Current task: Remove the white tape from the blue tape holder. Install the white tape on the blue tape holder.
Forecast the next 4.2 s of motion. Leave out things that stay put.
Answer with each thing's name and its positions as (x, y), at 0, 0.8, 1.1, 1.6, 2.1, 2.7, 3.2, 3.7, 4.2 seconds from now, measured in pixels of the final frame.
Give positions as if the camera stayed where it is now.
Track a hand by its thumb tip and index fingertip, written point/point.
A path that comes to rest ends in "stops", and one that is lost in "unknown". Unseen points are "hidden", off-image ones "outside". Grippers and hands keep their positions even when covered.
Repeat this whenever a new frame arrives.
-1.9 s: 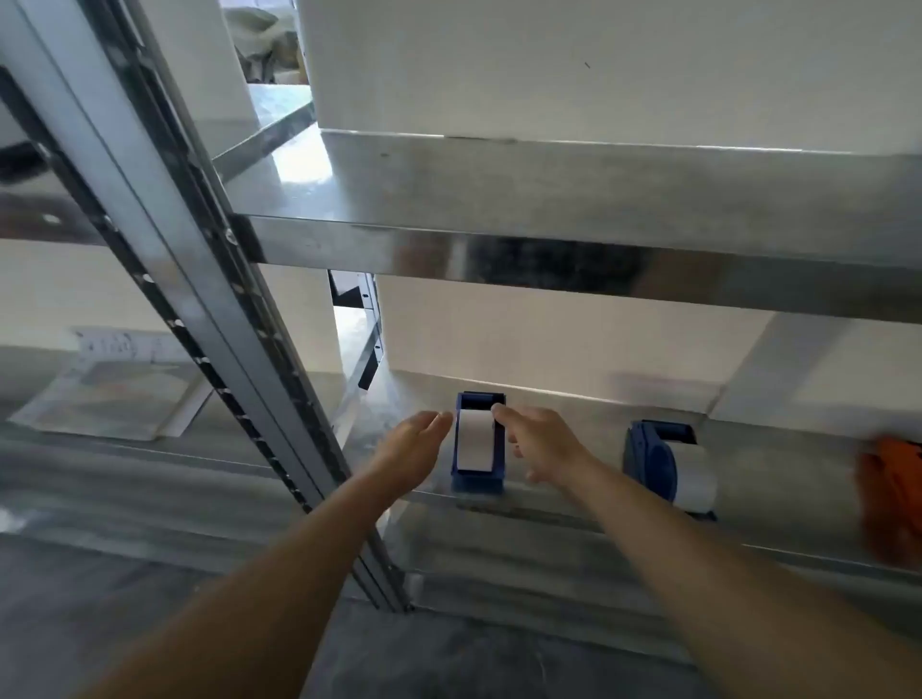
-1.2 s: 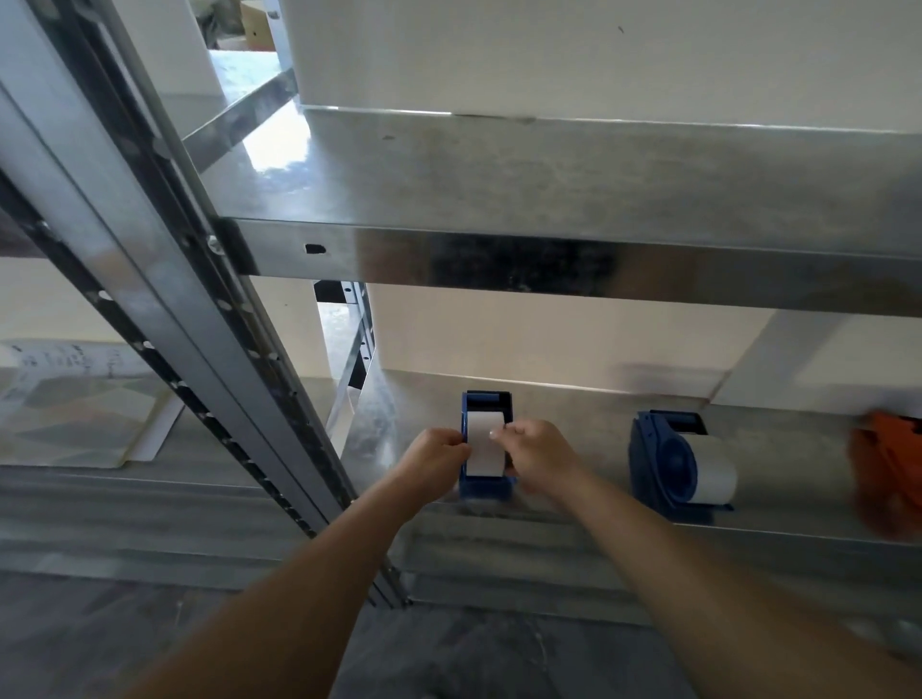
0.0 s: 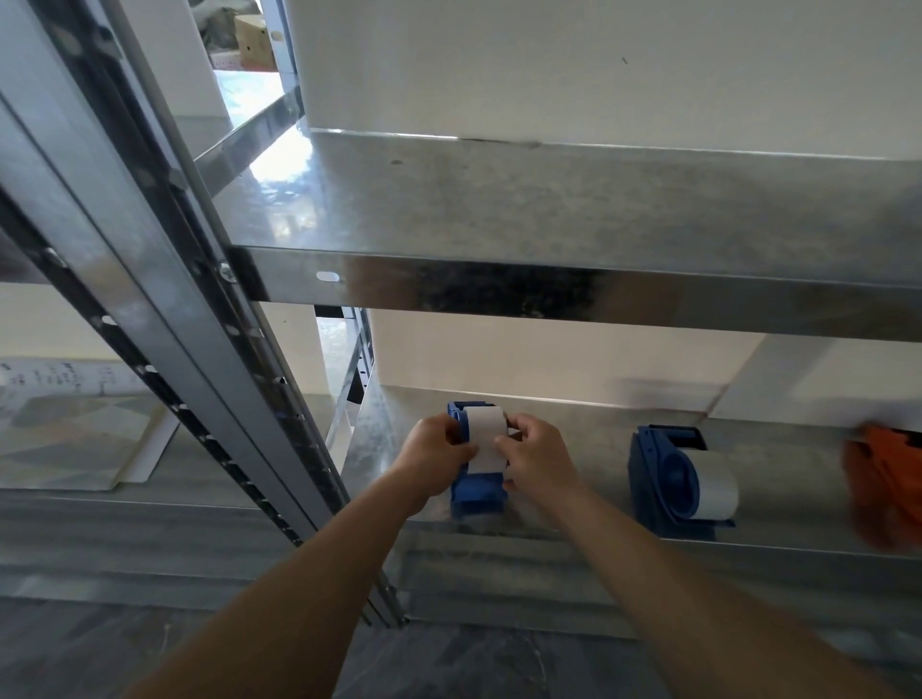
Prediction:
white tape roll: (487, 438) (493, 443) (512, 445) (561, 453) (551, 447) (549, 450) (550, 454) (597, 472) (597, 472)
left hand: (474, 446)/(470, 436) (453, 445)/(459, 443) (450, 444)/(458, 442) (453, 458)/(459, 454) (456, 468)/(459, 458) (458, 470)/(459, 454) (473, 435)/(448, 394) (658, 479)/(622, 420) outside
right hand: (498, 432)/(493, 420) (502, 435)/(505, 420) (525, 430)/(527, 414) (556, 480)/(544, 460) (540, 461)/(540, 456) (531, 455)/(532, 429) (542, 454)/(550, 430) (704, 499)/(709, 477) outside

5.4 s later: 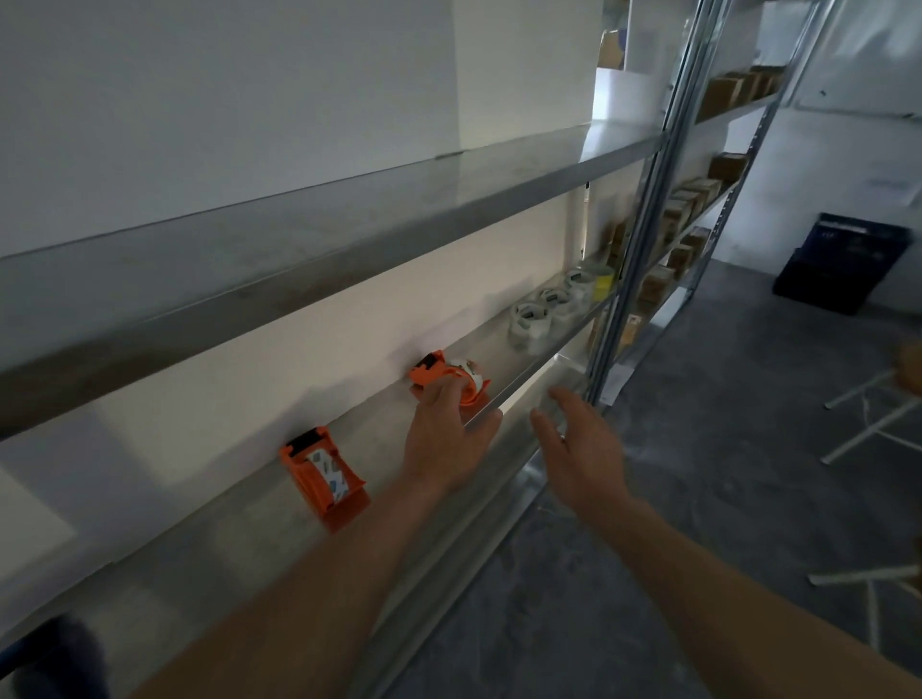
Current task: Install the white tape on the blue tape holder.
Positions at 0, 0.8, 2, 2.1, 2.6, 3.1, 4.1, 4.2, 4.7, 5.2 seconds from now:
whitish tape roll with green label: (530, 323) (530, 323) (530, 317) (529, 318) (518, 307) (501, 300) (366, 497) (338, 538) outside outside
left hand: (497, 409)/(475, 384) (573, 315)/(545, 303) (530, 290)/(499, 286) (529, 293)/(496, 290) (529, 298)/(496, 297) (511, 295)/(494, 292) (379, 501)/(347, 499) (345, 547)/(310, 549) outside outside
right hand: (536, 408)/(550, 388) (600, 312)/(603, 301) (543, 328)/(530, 322) (543, 326)/(533, 325) (526, 294)/(534, 306) (515, 284)/(508, 289) (393, 488)/(375, 501) (365, 521)/(347, 542) outside outside

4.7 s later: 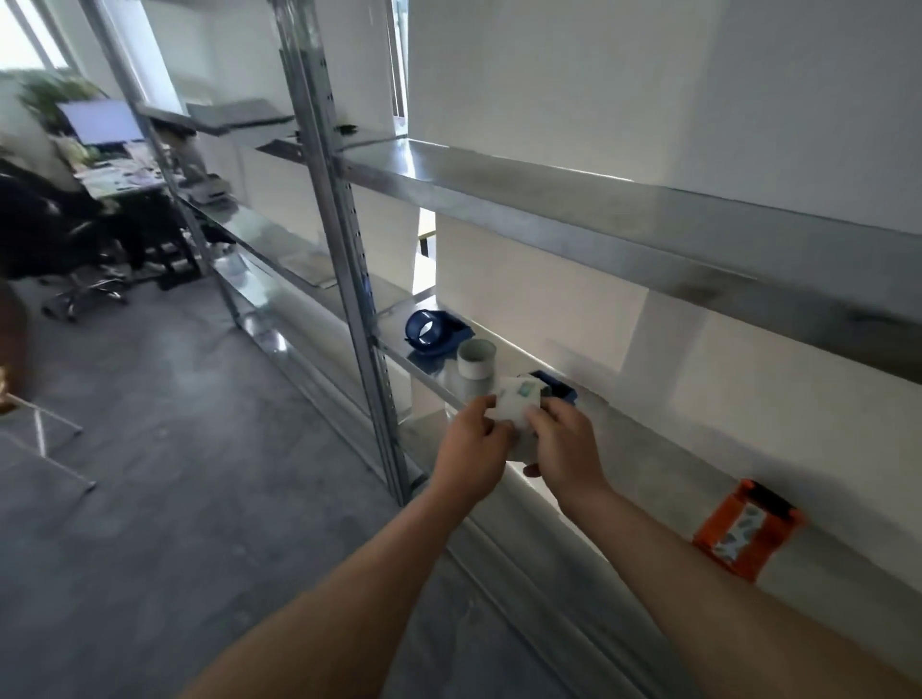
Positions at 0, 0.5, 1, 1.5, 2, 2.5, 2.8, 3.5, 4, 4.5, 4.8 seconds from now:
whitish tape roll with green label: (519, 411) (465, 360) (416, 335) (428, 316) (448, 313) (446, 317) (441, 320) (442, 322) (431, 326) stops
left hand: (509, 419)/(508, 402) (456, 360)/(454, 349) (398, 326)/(407, 326) (409, 314)/(417, 318) (409, 326)/(413, 318) (415, 320)/(422, 327) (419, 325)/(423, 328) (428, 304)/(432, 308) (426, 311)/(428, 317) (418, 315)/(426, 318) (416, 312)/(425, 314)
right hand: (529, 411)/(515, 411) (472, 353)/(461, 350) (414, 324)/(406, 329) (428, 303)/(422, 311) (458, 299)/(451, 308) (454, 312)/(449, 316) (449, 317)/(439, 323) (442, 318)/(447, 320) (433, 323)/(438, 325) (447, 326)/(432, 324) (452, 326)/(446, 335)

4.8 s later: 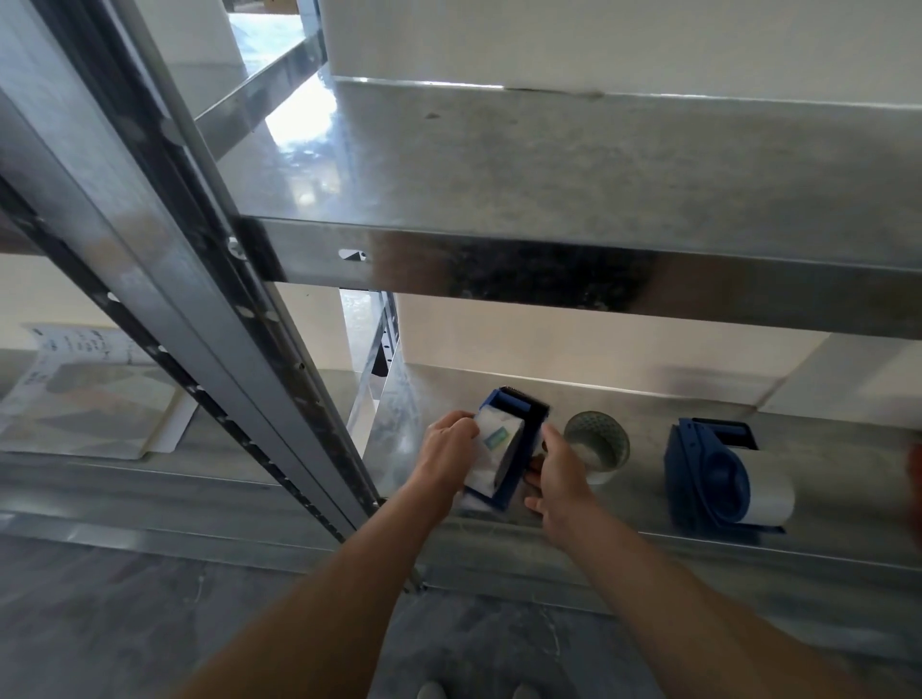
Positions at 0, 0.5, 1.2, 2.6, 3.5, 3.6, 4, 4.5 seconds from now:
blue tape dispenser: (507, 448) (508, 443) (538, 439) (524, 466) (526, 468) (524, 469) stops
left hand: (473, 435)/(492, 432) (462, 428)/(481, 426) (475, 416)/(492, 425) (484, 443)/(492, 451) (484, 422)/(489, 430) (480, 426)/(487, 434) (478, 429)/(487, 435) (470, 402)/(495, 413)
right hand: (541, 424)/(516, 433) (539, 432)/(517, 442) (545, 434)/(526, 426) (547, 500)/(517, 447) (543, 506)/(525, 470) (538, 500)/(527, 471) (530, 490)/(517, 473) (526, 496)/(516, 462)

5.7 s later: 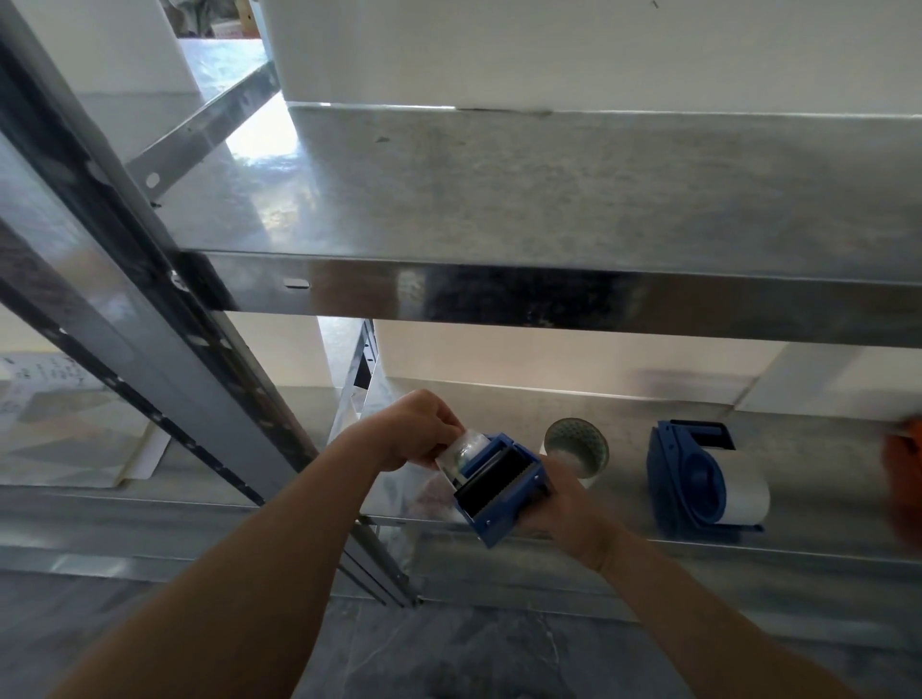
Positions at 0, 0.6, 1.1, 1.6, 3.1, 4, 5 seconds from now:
whitish tape roll with green label: (462, 455) (467, 450) (464, 444) (464, 443) (466, 436) stops
left hand: (457, 438)/(460, 443) (455, 430)/(467, 441) (463, 435)/(469, 444) (468, 408)/(468, 429) (455, 410)/(459, 427) (459, 407)/(470, 416) (456, 412)/(473, 420)
right hand: (502, 506)/(494, 482) (501, 498)/(488, 473) (507, 497)/(492, 492) (491, 498)/(485, 465) (488, 487)/(482, 465) (480, 495)/(482, 458) (486, 495)/(487, 457)

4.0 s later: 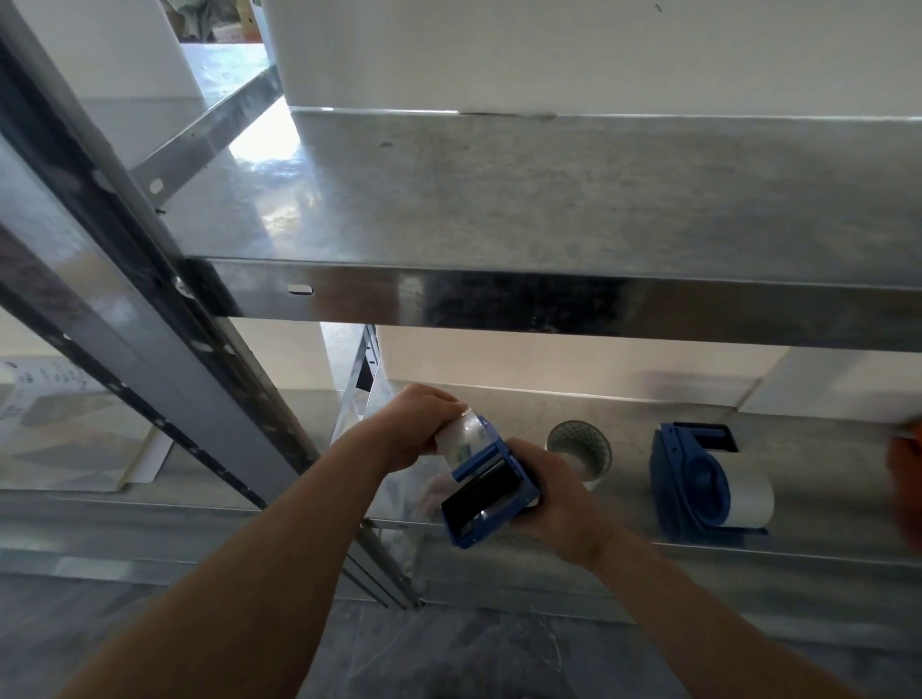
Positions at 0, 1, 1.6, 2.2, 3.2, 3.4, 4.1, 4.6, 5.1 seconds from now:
blue tape dispenser: (487, 489) (489, 487) (503, 461) (501, 455) (493, 470) (494, 471) (497, 470) (476, 468) (480, 463)
whitish tape roll with green label: (462, 438) (464, 438) (482, 425) (478, 416) (463, 436) (461, 438) (462, 438) (475, 416) hidden
left hand: (462, 410)/(473, 419) (459, 416)/(476, 423) (492, 397)/(491, 413) (479, 391)/(481, 404) (457, 411)/(487, 412) (465, 414)/(481, 413) (472, 412)/(471, 425) stops
right hand: (483, 499)/(486, 462) (490, 499)/(490, 461) (500, 485)/(491, 432) (497, 476)/(490, 423) (500, 493)/(493, 453) (500, 494)/(492, 455) (501, 499)/(480, 448) (480, 499)/(474, 450) (485, 486)/(475, 449)

